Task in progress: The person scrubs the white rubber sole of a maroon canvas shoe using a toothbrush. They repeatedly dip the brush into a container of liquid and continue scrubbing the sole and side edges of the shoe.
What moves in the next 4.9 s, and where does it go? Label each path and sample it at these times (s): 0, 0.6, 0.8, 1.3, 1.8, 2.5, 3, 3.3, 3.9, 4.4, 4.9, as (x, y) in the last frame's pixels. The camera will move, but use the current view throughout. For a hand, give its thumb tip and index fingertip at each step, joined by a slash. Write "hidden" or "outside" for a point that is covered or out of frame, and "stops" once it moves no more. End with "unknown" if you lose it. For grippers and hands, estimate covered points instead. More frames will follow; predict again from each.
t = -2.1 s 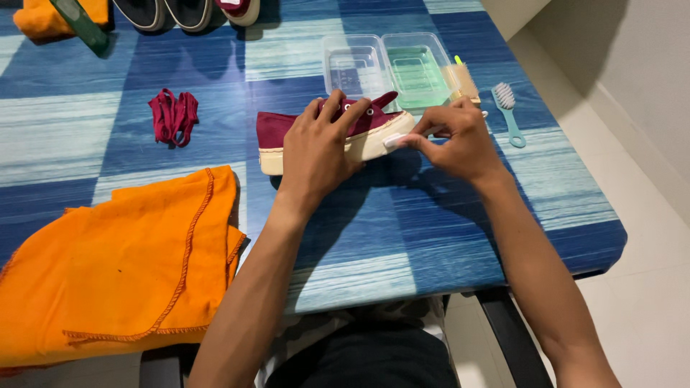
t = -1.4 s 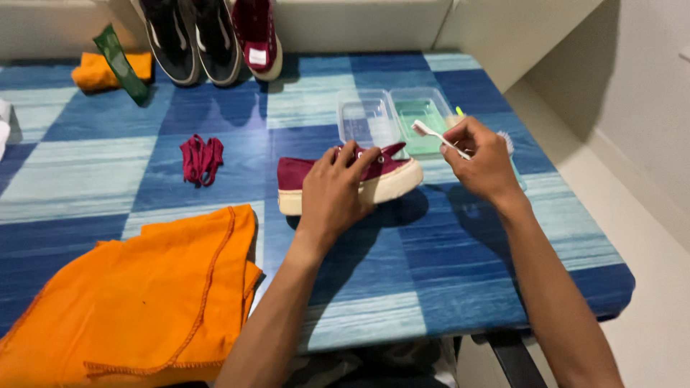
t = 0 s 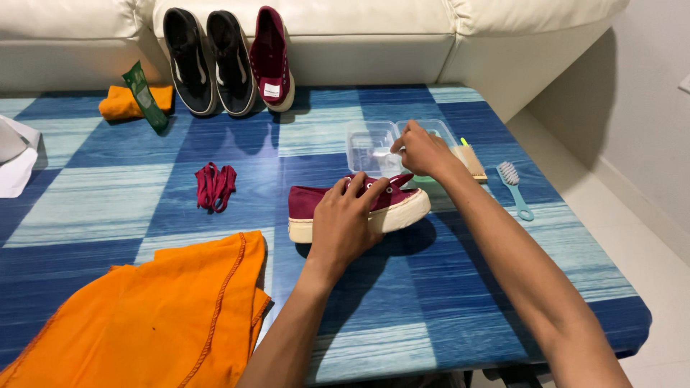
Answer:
maroon canvas shoe with white sole: (358, 210) (358, 210) (359, 210) (358, 209) (353, 207) (353, 210) (347, 201) stops
white toothbrush: (401, 154) (402, 147) (412, 141) (422, 159) (448, 182) (453, 199) (435, 213) (437, 212) (429, 215) (439, 207) (439, 203)
left hand: (378, 233)/(386, 180) (380, 234)/(387, 182) (380, 234)/(387, 182) (378, 234)/(386, 181) (369, 241)/(381, 183) (381, 237)/(389, 182) (354, 224)/(386, 192) (357, 229)/(381, 193) (369, 238)/(384, 195) stops
right hand: (403, 152)/(393, 155) (404, 148)/(395, 150) (413, 145)/(406, 141) (421, 161)/(415, 156) (433, 179)/(437, 176) (435, 200)/(445, 196) (415, 217)/(426, 213) (419, 214)/(430, 213) (409, 221)/(420, 216) (420, 210)/(429, 206) (421, 203)/(431, 199)

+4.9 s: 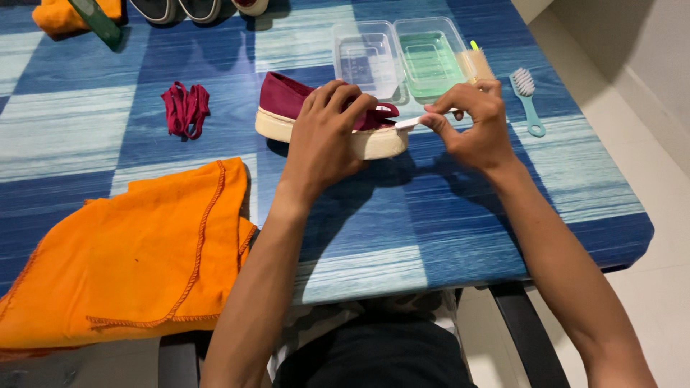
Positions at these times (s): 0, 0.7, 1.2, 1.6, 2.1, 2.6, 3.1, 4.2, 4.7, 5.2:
white toothbrush: (438, 116) (428, 115) (443, 113) (441, 116) (430, 120) (426, 125) (446, 113) (432, 124) (443, 115) (434, 127)
right hand: (417, 117)/(429, 112) (409, 118)/(422, 117) (421, 116)/(434, 115) (418, 119)/(432, 119) (405, 132)/(421, 131) (401, 136)/(415, 135) (419, 124)/(435, 124) (407, 136)/(422, 136) (417, 125)/(435, 127) (406, 137)/(423, 143)

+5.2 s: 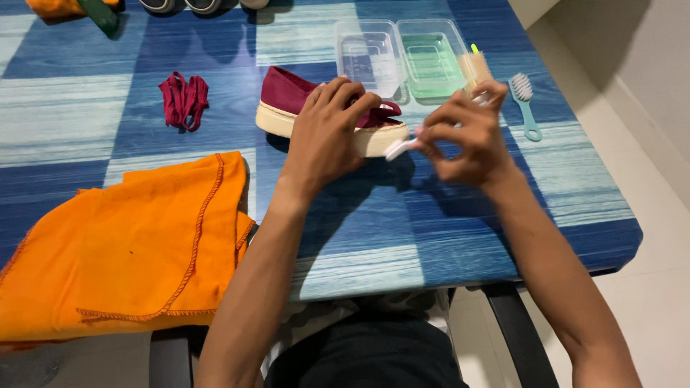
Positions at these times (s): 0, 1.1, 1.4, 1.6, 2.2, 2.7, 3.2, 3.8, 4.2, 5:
maroon canvas shoe with white sole: (331, 116) (331, 117) (331, 116) (331, 117) (331, 117) (332, 116) (330, 120) (328, 139) stops
left hand: (361, 151)/(378, 108) (359, 155)/(378, 107) (359, 155)/(377, 107) (359, 156)/(378, 107) (359, 155)/(378, 108) (359, 155)/(379, 108) (363, 163)/(372, 113) (375, 179)/(357, 133) (388, 162)/(373, 115) (376, 164)/(376, 137)
right hand: (409, 136)/(425, 142) (422, 130)/(438, 142) (422, 130)/(436, 140) (408, 143)/(422, 155) (406, 146)/(421, 154) (417, 139)/(432, 144) (415, 139)/(435, 140) (407, 149)/(428, 151) (419, 139)/(436, 135) (408, 156)/(423, 148)

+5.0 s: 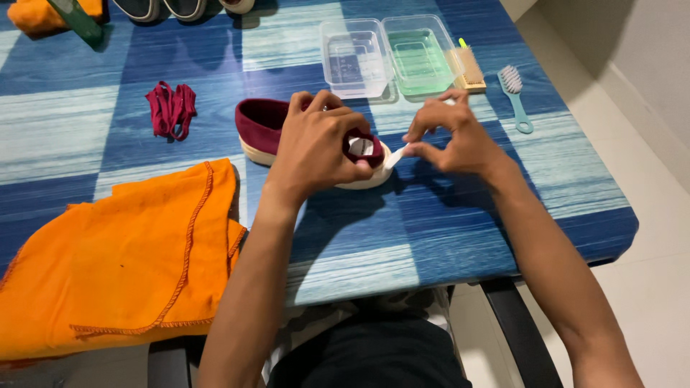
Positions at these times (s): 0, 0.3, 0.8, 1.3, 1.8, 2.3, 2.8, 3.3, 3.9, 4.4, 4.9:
white toothbrush: (419, 134) (413, 138) (411, 140) (400, 151) (415, 137) (400, 151) (401, 151) (416, 140) (403, 156) (406, 153) (398, 162)
left hand: (366, 166)/(365, 138) (351, 156)/(356, 143) (360, 142)/(353, 136) stops
right hand: (398, 155)/(412, 147) (390, 157)/(407, 150) (388, 162)/(404, 156) (380, 171)/(398, 167) (391, 158)/(414, 154) (376, 175)/(396, 170) (377, 172)/(401, 170) (390, 163)/(413, 160) (381, 177)/(400, 172) (381, 182)/(401, 170) (376, 186)/(395, 174)

